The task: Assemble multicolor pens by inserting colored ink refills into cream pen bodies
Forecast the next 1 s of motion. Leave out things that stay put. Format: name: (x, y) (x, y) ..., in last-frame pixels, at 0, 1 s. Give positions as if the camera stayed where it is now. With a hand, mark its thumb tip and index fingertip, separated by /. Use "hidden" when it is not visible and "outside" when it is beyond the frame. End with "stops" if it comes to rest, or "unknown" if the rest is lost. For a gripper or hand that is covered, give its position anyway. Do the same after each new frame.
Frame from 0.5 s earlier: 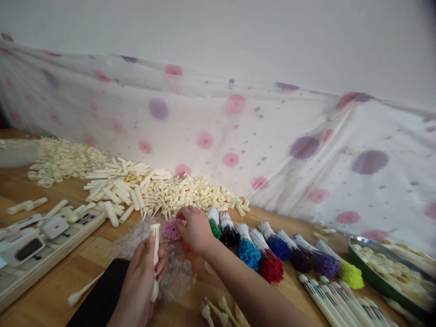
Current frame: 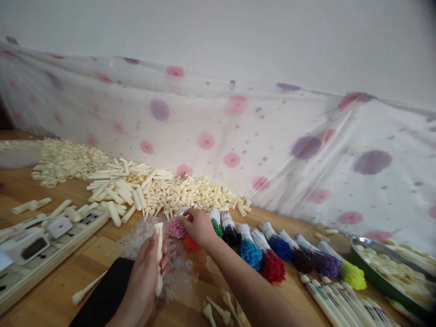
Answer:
cream pen body: (159, 258) (206, 257)
thin white ink refill with pink tip: (181, 215) (252, 242)
left hand: (162, 231)/(164, 248) (213, 261)/(208, 254)
right hand: (179, 218)/(183, 217) (282, 234)/(273, 241)

